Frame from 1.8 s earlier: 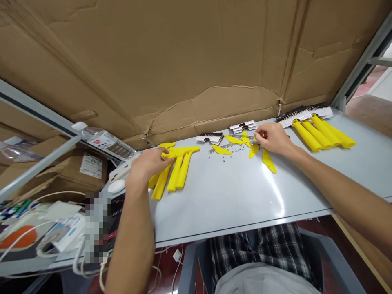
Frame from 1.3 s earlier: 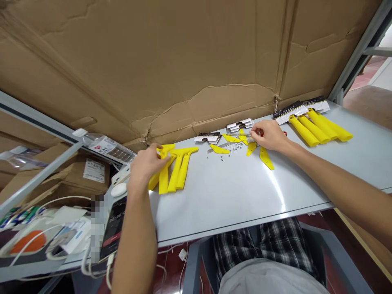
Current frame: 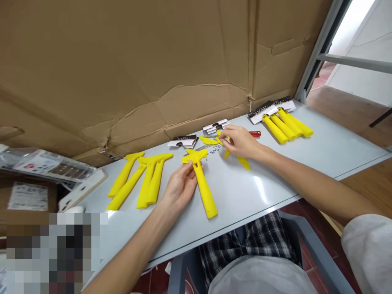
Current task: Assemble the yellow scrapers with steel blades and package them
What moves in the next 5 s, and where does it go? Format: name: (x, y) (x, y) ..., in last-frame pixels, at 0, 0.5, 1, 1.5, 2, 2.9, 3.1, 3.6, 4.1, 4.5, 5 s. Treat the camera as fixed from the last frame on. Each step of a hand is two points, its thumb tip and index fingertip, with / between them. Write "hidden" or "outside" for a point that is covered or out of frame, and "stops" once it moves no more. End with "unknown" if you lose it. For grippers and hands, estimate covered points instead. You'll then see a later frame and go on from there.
yellow scraper handle: (203, 184) (210, 182) (214, 192) (215, 193) (215, 194) (212, 192) stops
steel blade: hidden hidden (196, 149) (196, 149) (198, 149) (203, 149) (205, 151) (205, 153) (204, 154) (209, 163) (208, 160)
left hand: (196, 161)/(195, 161) (203, 159)/(199, 159) (209, 166)/(205, 160) (209, 166)/(205, 161) (209, 167)/(205, 161) (206, 165)/(207, 159) (207, 165)/(208, 159) (206, 164)/(209, 160) (208, 165)/(210, 159) (208, 165)/(209, 162) (204, 161)/(206, 159)
right hand: (224, 141)/(220, 142) (232, 145)/(220, 146) (226, 148)/(218, 150) (207, 147)/(207, 147) (206, 149)/(207, 149) (212, 152)/(216, 150) (214, 154)/(218, 152) (214, 156)/(217, 155) (214, 155)/(217, 154) (216, 152)/(216, 155) (219, 154)/(218, 157)

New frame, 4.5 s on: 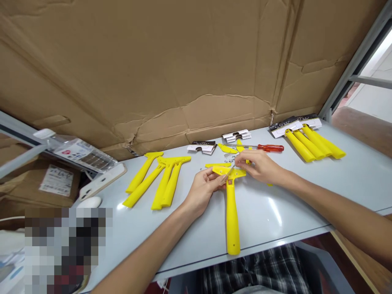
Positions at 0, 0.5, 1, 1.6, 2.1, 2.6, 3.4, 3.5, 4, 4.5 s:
yellow scraper handle: (232, 209) (231, 209) (230, 209) (239, 206) (224, 213) (219, 220) (215, 205) stops
steel blade: (229, 173) (227, 169) (232, 168) (234, 168) (244, 172) (240, 185) (226, 160) (226, 157) (221, 165) (223, 163)
left hand: (231, 175)/(230, 172) (228, 171)/(227, 168) (229, 171)/(226, 167) (231, 175)/(227, 168) (235, 180)/(233, 174) (247, 187)/(243, 183) (230, 171)/(227, 168) stops
right hand: (238, 163)/(236, 166) (240, 165)/(238, 167) (238, 159)/(238, 161) (236, 161)/(239, 156) (238, 164)/(241, 145) (233, 180)/(232, 161) (232, 173)/(232, 172) (234, 167)/(234, 167) (232, 170)/(231, 171) (235, 166)/(233, 167)

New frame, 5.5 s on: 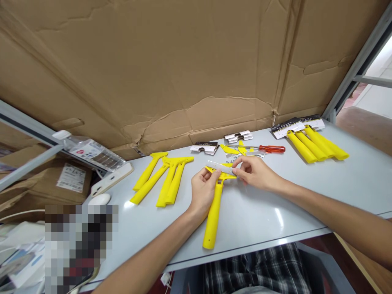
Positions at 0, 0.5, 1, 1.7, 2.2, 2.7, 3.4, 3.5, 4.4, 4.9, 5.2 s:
yellow scraper handle: (215, 207) (215, 207) (214, 207) (215, 207) (214, 210) (221, 211) (225, 207) (224, 208) (211, 209) stops

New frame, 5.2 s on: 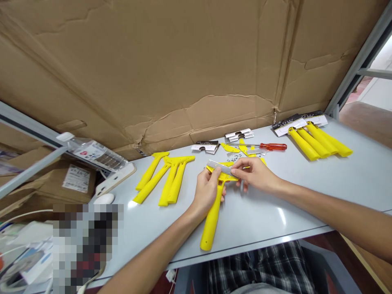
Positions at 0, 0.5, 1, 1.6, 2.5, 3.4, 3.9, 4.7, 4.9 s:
yellow scraper handle: (213, 209) (212, 208) (213, 207) (215, 209) (205, 203) (220, 199) (223, 204) (219, 206) (220, 207)
left hand: (223, 166)/(223, 174) (224, 164)/(221, 172) (222, 163)/(220, 171) (223, 164)/(223, 171) (219, 162)/(218, 169) (225, 157)/(223, 165) (223, 159)/(223, 168) (221, 162)/(219, 169) (223, 163)/(219, 169)

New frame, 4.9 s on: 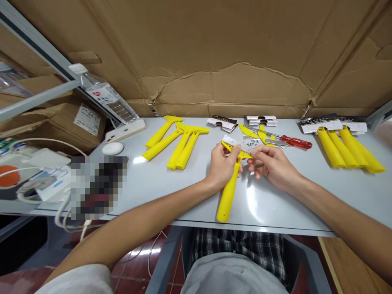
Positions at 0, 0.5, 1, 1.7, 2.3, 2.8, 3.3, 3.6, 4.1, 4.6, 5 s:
yellow scraper handle: (230, 185) (230, 185) (241, 184) (249, 179) (250, 180) (252, 181) (253, 183) (257, 180) (257, 172) stops
steel blade: (237, 145) (237, 145) (243, 146) (246, 143) (246, 144) (247, 145) (247, 146) (248, 143) (251, 138) stops
left hand: (244, 144)/(237, 149) (242, 144)/(237, 148) (237, 139)/(236, 145) (237, 141)/(231, 137) (238, 142)/(227, 139) (240, 143)/(233, 138) (240, 145)/(230, 138) (237, 144)/(231, 136) (226, 148)/(236, 144) (222, 147)/(230, 141) (222, 143)/(229, 142)
right hand: (248, 152)/(251, 156) (248, 152)/(250, 156) (250, 151)/(253, 154) (257, 145)/(256, 148) (257, 145)/(254, 150) (257, 146)/(255, 150) (256, 147)/(254, 150) (258, 145)/(258, 149) (263, 140)/(264, 144) stops

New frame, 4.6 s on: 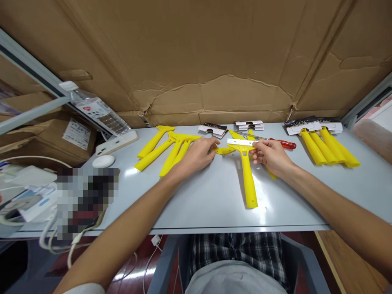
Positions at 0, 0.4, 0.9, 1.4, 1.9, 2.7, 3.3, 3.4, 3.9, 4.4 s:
yellow scraper handle: (248, 174) (248, 175) (248, 175) (248, 176) (247, 179) (246, 180) (247, 181) (246, 181) (246, 180) (246, 185)
steel blade: (240, 142) (239, 142) (240, 143) (239, 143) (237, 145) (244, 146) (239, 147) (237, 147) (236, 146) (233, 150)
yellow clamp plate: (225, 151) (223, 151) (216, 140) (219, 136) (226, 134) (232, 144) (233, 143) (225, 141) (219, 152) hidden
left hand: (213, 152)/(221, 146) (213, 149)/(220, 147) (218, 142)/(215, 134) (220, 140)/(219, 129) (222, 137)/(220, 131) (227, 142)/(225, 141) (225, 146)/(221, 145) (222, 143)/(218, 141) (213, 154)/(221, 151) (232, 152)/(233, 153)
right hand: (251, 144)/(251, 148) (251, 144)/(251, 148) (252, 144)/(251, 148) (251, 144)/(251, 149) (250, 146)/(249, 150) (249, 147)/(248, 150) (247, 147)/(246, 150) (248, 147)/(246, 151) (248, 147)/(247, 150) (244, 149)/(243, 154)

